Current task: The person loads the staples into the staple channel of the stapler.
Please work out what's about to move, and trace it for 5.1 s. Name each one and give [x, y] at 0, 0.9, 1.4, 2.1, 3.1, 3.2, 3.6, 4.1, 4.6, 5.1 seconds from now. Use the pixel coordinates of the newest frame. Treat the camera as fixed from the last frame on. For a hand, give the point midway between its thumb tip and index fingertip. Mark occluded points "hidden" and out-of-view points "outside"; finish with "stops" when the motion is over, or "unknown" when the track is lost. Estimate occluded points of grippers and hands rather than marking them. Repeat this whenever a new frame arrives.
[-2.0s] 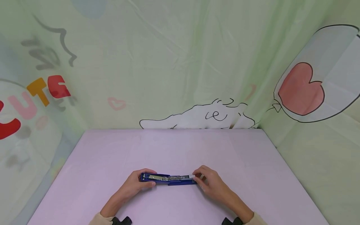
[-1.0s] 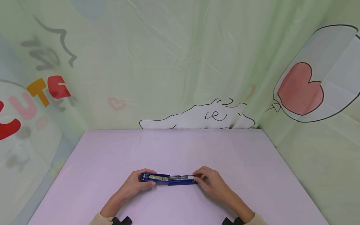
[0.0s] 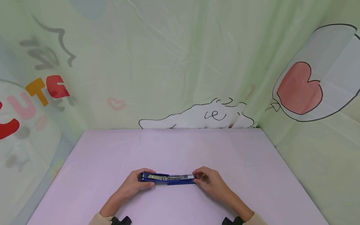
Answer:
blue stapler: [168, 179] [168, 178] [170, 177] [172, 177] [176, 176] [177, 176] [177, 177] [179, 176] stops
left hand: [164, 178] [164, 176] [167, 174] [170, 173] [176, 172] [177, 172] [177, 171] [181, 171] [185, 171] [188, 172]

